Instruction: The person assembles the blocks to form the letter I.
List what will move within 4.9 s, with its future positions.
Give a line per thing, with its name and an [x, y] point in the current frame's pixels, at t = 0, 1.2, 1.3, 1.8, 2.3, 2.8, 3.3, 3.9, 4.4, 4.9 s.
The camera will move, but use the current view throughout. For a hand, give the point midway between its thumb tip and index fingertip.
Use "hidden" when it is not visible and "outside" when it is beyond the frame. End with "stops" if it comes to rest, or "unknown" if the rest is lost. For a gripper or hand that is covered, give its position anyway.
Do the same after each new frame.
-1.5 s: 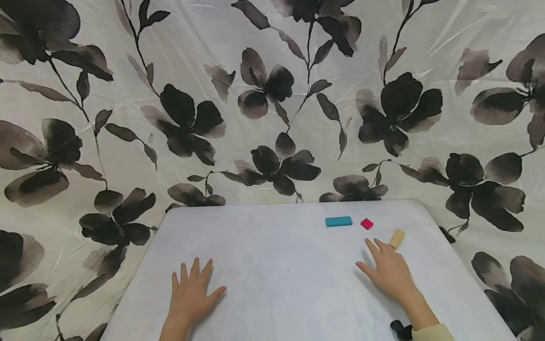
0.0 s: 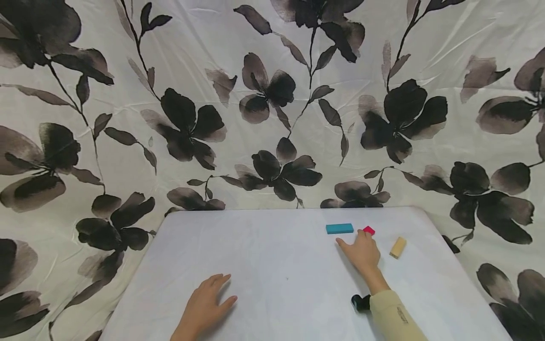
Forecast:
long blue block: [340, 228] [340, 228] [340, 228] [339, 228] [338, 228] [334, 230] [325, 240] [316, 248] [309, 252] [302, 257]
left hand: [227, 284] [235, 285] [237, 284] [245, 280] [257, 275] [268, 272] [271, 269] [275, 265] [279, 261] [281, 259]
right hand: [340, 235] [333, 232] [333, 232] [333, 229] [332, 228] [327, 229] [317, 238] [307, 246] [299, 250] [294, 254]

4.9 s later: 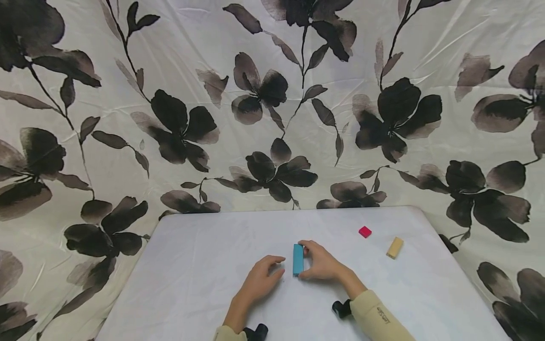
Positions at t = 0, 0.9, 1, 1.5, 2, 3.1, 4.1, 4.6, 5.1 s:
left hand: [277, 262] [279, 257] [279, 256] [281, 252] stops
right hand: [290, 257] [286, 254] [286, 253] [286, 252] [285, 252] [286, 253] [317, 244] [349, 239] [374, 238]

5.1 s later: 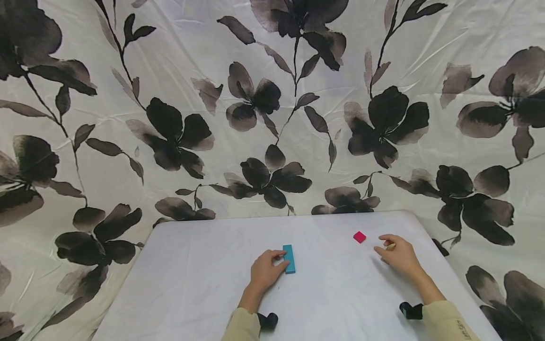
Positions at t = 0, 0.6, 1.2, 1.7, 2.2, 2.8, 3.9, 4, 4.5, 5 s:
plain wooden block: [389, 251] [389, 251] [389, 251] [389, 252] [388, 252] [381, 254] [347, 262] [344, 262] [329, 269] [317, 276]
right hand: [367, 242] [384, 247] [382, 250] [382, 251] [381, 252] [374, 254] [339, 262] [335, 263] [320, 269] [309, 277]

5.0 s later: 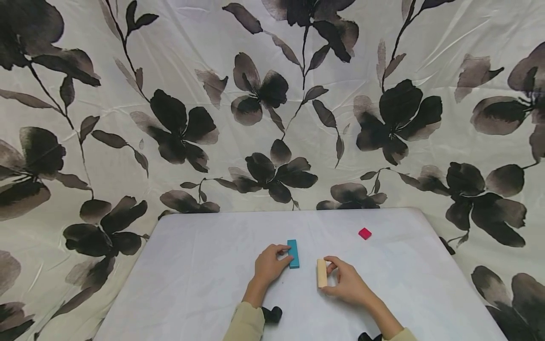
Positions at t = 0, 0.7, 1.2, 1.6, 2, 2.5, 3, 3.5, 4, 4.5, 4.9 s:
plain wooden block: [322, 273] [309, 281] [302, 282] stops
left hand: [284, 251] [284, 252] [284, 252] [284, 251] [284, 252] [283, 252] [284, 252] [284, 252] [285, 251] [284, 256] [288, 264]
right hand: [313, 272] [300, 279] [293, 280] stops

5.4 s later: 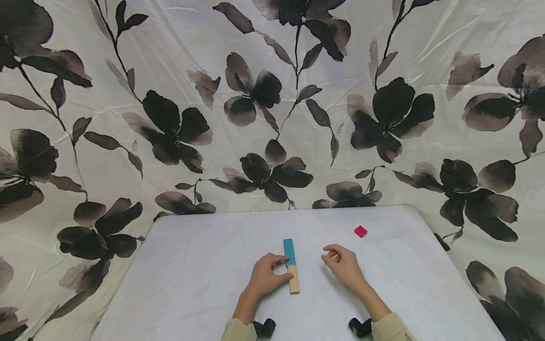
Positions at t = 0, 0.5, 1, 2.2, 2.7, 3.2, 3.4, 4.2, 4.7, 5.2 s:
small red square block: [360, 231] [360, 231] [360, 231] [362, 233] [360, 232] [356, 231] [353, 231] [339, 230] [328, 230] [319, 231]
right hand: [314, 252] [342, 231] [352, 229] [356, 233] [355, 233] [350, 231] [347, 231] [333, 229] [322, 228] [312, 229]

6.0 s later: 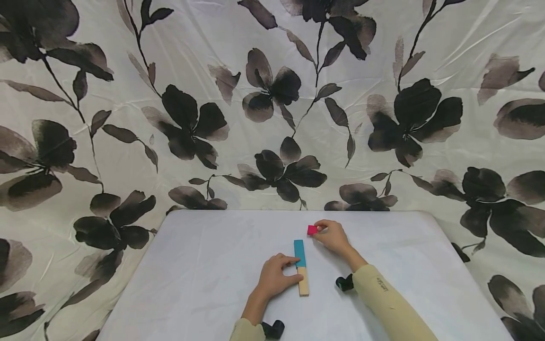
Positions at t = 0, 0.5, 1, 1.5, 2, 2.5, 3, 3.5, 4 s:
small red square block: [313, 230] [303, 230] [300, 230] stops
right hand: [305, 229] [297, 228] [294, 228] stops

